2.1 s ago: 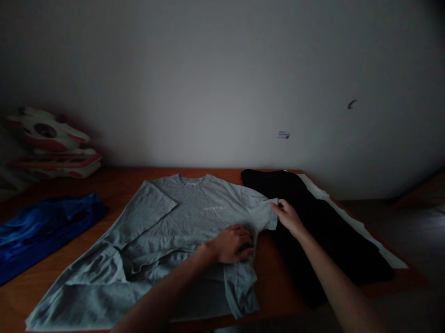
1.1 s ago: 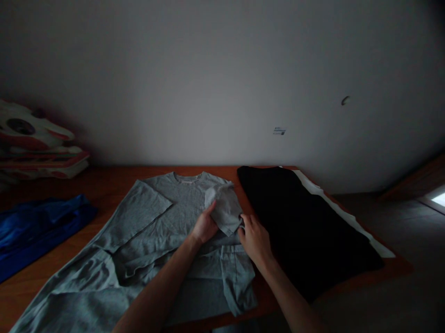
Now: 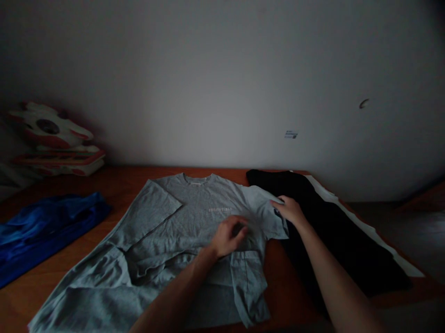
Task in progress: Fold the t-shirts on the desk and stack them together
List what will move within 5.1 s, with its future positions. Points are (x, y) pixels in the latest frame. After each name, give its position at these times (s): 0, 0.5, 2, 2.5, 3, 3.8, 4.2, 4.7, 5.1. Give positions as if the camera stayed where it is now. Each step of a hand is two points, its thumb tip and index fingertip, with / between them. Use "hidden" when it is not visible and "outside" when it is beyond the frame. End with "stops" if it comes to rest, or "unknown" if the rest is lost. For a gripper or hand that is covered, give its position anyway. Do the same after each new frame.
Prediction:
gray t-shirt: (186, 240) (187, 239) (180, 238) (177, 241) (177, 245) (174, 241) stops
left hand: (247, 229)/(250, 224) (255, 250)/(251, 223) (156, 198)/(157, 194) (168, 261)/(169, 259) (191, 243)/(196, 238) (242, 241)/(254, 234) (241, 242)/(258, 237) stops
right hand: (273, 201)/(275, 202) (238, 198)/(239, 190) (233, 206)/(233, 203) (244, 242)/(243, 246) (249, 249)/(243, 235) (277, 205)/(276, 211) (272, 196)/(273, 201) (267, 216)/(272, 220) (264, 225)/(270, 224)

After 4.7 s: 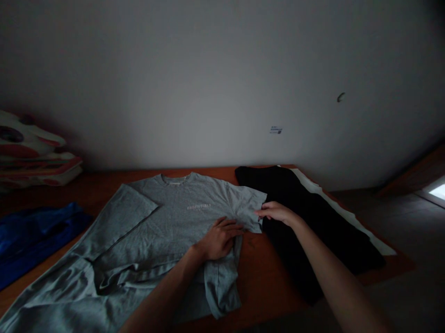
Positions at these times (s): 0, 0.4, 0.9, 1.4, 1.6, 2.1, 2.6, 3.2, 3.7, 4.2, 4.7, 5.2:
left hand: (229, 243)/(246, 235) (229, 242)/(245, 236) (230, 242)/(245, 236) (230, 244)/(248, 235) (240, 239)/(251, 228) (255, 240)/(256, 240) (235, 224)/(229, 213) (211, 196)/(206, 192) (194, 198)/(191, 192) (193, 206)/(190, 199) (195, 210)/(192, 202) (209, 194)/(207, 189)
right hand: (255, 212)/(261, 215) (253, 222)/(259, 220) (251, 226)/(258, 222) (255, 234)/(258, 237) (259, 208)/(263, 208) (264, 195)/(266, 197) (233, 173)/(234, 175) (228, 236)/(229, 219) (231, 234)/(226, 224) (235, 232)/(228, 227) (229, 234)/(224, 230) (230, 235)/(224, 230)

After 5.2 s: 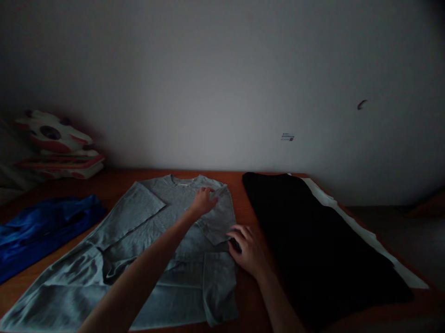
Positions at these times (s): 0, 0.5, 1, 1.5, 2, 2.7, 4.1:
gray t-shirt: (168, 242) (167, 241) (167, 241) (169, 244) (168, 246) (166, 253) (188, 250)
left hand: (215, 197)/(213, 192) (228, 183)/(224, 186) (226, 201)/(226, 195) (224, 215)/(221, 204) (224, 227)/(218, 212) (139, 243)/(146, 233) (113, 277)/(117, 255)
right hand: (232, 241)/(226, 235) (234, 240)/(228, 237) (223, 249)/(223, 242) (228, 244)/(227, 241) (231, 240)/(231, 246) (234, 241)/(230, 234) (242, 243)/(243, 234)

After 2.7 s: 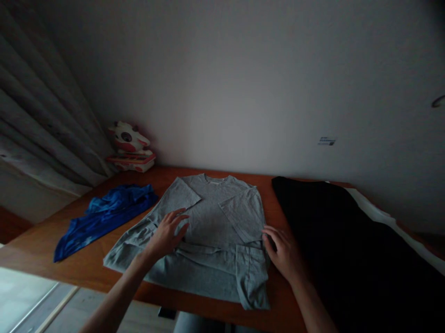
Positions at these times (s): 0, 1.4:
gray t-shirt: (204, 237) (221, 239)
left hand: (185, 225)/(189, 218) (167, 247)/(168, 232)
right hand: (265, 238)/(261, 232) (273, 242)/(273, 235)

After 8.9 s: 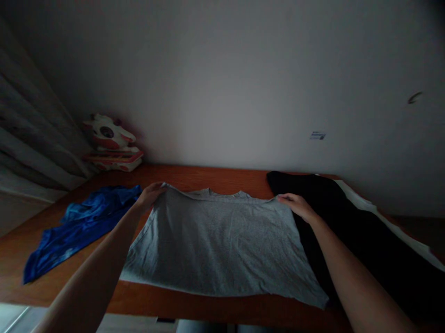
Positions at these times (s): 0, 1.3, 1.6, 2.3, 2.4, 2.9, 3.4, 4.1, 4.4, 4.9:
gray t-shirt: (221, 242) (223, 240) (222, 243) (222, 253) (222, 253) (222, 253) (222, 253) (218, 253) (218, 260) (225, 263)
left hand: (169, 187)/(164, 184) (120, 281)/(140, 268) unknown
right hand: (278, 198)/(278, 197) (344, 292)/(318, 276) (343, 310)/(314, 295) (250, 233)/(247, 232) (245, 225)/(241, 222) (245, 211)/(247, 201) (259, 208)/(268, 202) (269, 209)/(272, 209) (271, 221)/(274, 217) (276, 226)/(275, 226)

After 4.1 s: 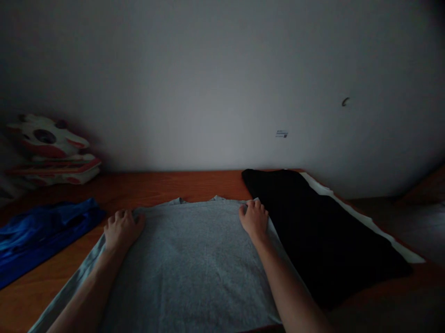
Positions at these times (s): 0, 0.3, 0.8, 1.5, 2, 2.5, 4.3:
gray t-shirt: (191, 264) (191, 271) (198, 274) (319, 223) (321, 236) stops
blue t-shirt: (43, 233) (43, 233) (43, 233) (43, 233) (43, 233) (43, 233) (85, 238)
left hand: (141, 213)/(131, 214) (137, 218)/(134, 216) (135, 217)/(132, 220) (263, 135)/(257, 126) (239, 212)/(240, 208) (190, 226)/(194, 218) (139, 240)/(138, 229)
right hand: (244, 207)/(247, 206) (246, 218)/(250, 214) (251, 222)/(251, 222) (386, 228)/(393, 228) (303, 232)/(301, 231) (237, 227)/(241, 217) unknown

